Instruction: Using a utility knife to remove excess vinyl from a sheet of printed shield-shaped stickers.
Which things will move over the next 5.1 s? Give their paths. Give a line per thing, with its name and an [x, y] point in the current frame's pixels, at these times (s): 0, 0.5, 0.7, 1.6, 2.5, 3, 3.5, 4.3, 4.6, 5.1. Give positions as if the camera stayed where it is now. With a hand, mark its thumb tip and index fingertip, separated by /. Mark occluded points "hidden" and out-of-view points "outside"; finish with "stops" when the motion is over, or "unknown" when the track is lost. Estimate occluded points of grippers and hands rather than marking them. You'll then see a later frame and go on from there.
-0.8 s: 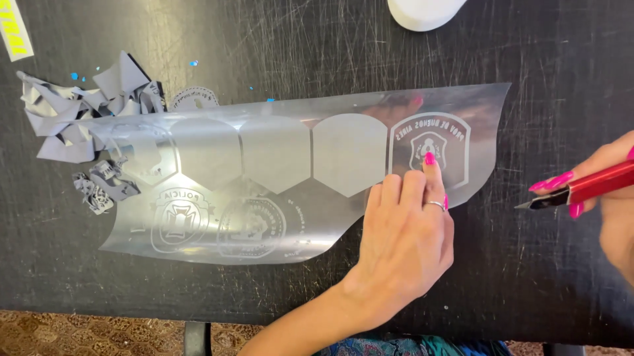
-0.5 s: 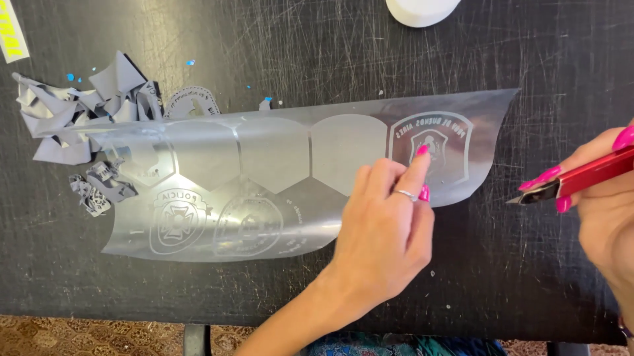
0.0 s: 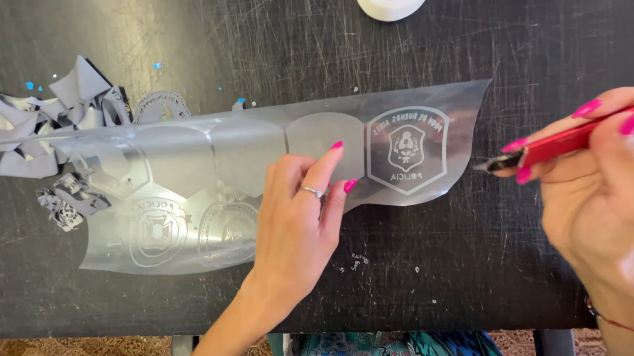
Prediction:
red utility knife: [567, 143] [530, 138] [521, 141] [528, 163] [569, 155] [556, 137] [559, 136] [443, 82] [423, 68] [405, 72]
clear sheet of silver shield-shaped vinyl stickers: [267, 178] [262, 174] [255, 171] [254, 172] [238, 163] [244, 183] [286, 259] [252, 213] [250, 208] [248, 204]
left hand: [339, 186]/[340, 148] [348, 185]/[341, 184] [344, 183]/[338, 182] [341, 180]/[339, 185] [312, 235]/[282, 193] [228, 258]/[232, 255] [272, 320]/[262, 302] [303, 177]/[307, 141] [308, 163]/[298, 129] [307, 163]/[305, 135]
right hand: [615, 112]/[583, 109] [504, 135]/[506, 131] [506, 137]/[506, 135] [514, 154]/[515, 147] [537, 151]/[535, 143] [591, 122]/[568, 117] [593, 131]/[552, 132] [405, 91]/[399, 95] [382, 80]/[383, 83] [366, 87]/[368, 89]

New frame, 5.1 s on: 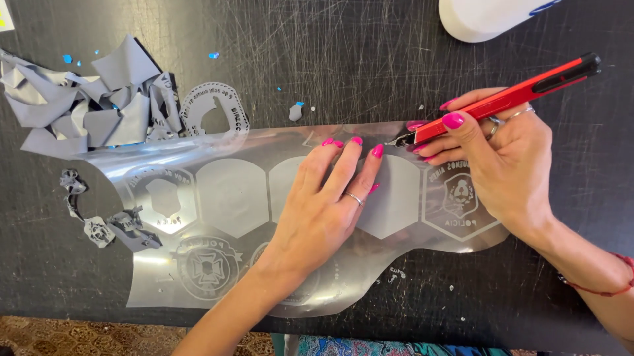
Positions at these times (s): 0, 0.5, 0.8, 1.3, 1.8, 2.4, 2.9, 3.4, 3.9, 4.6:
red utility knife: [497, 103] [498, 106] [499, 107] [497, 107] [570, 103] [607, 168] [578, 111] [582, 108] [549, 100] [546, 97]
clear sheet of silver shield-shaped vinyl stickers: [305, 213] [306, 215] [307, 215] [306, 217] [307, 216] [316, 231] [306, 212] [327, 208] [308, 203] [313, 200]
left hand: [368, 177]/[374, 150] [368, 174]/[376, 151] [367, 178]/[376, 153] [371, 176]/[378, 152] [367, 177]/[366, 147] [372, 179]/[417, 163] [406, 193]/[421, 144] [407, 161]/[422, 140] [408, 183]/[416, 140] [404, 177]/[418, 130]
right hand: [453, 112]/[448, 112] [452, 113]/[447, 114] [456, 113]/[451, 114] [451, 114]/[446, 117] [540, 106]/[520, 107] [630, 154]/[599, 158] [542, 108]/[529, 114] [555, 102]/[532, 110] [494, 102]/[489, 110] [493, 97]/[487, 109]

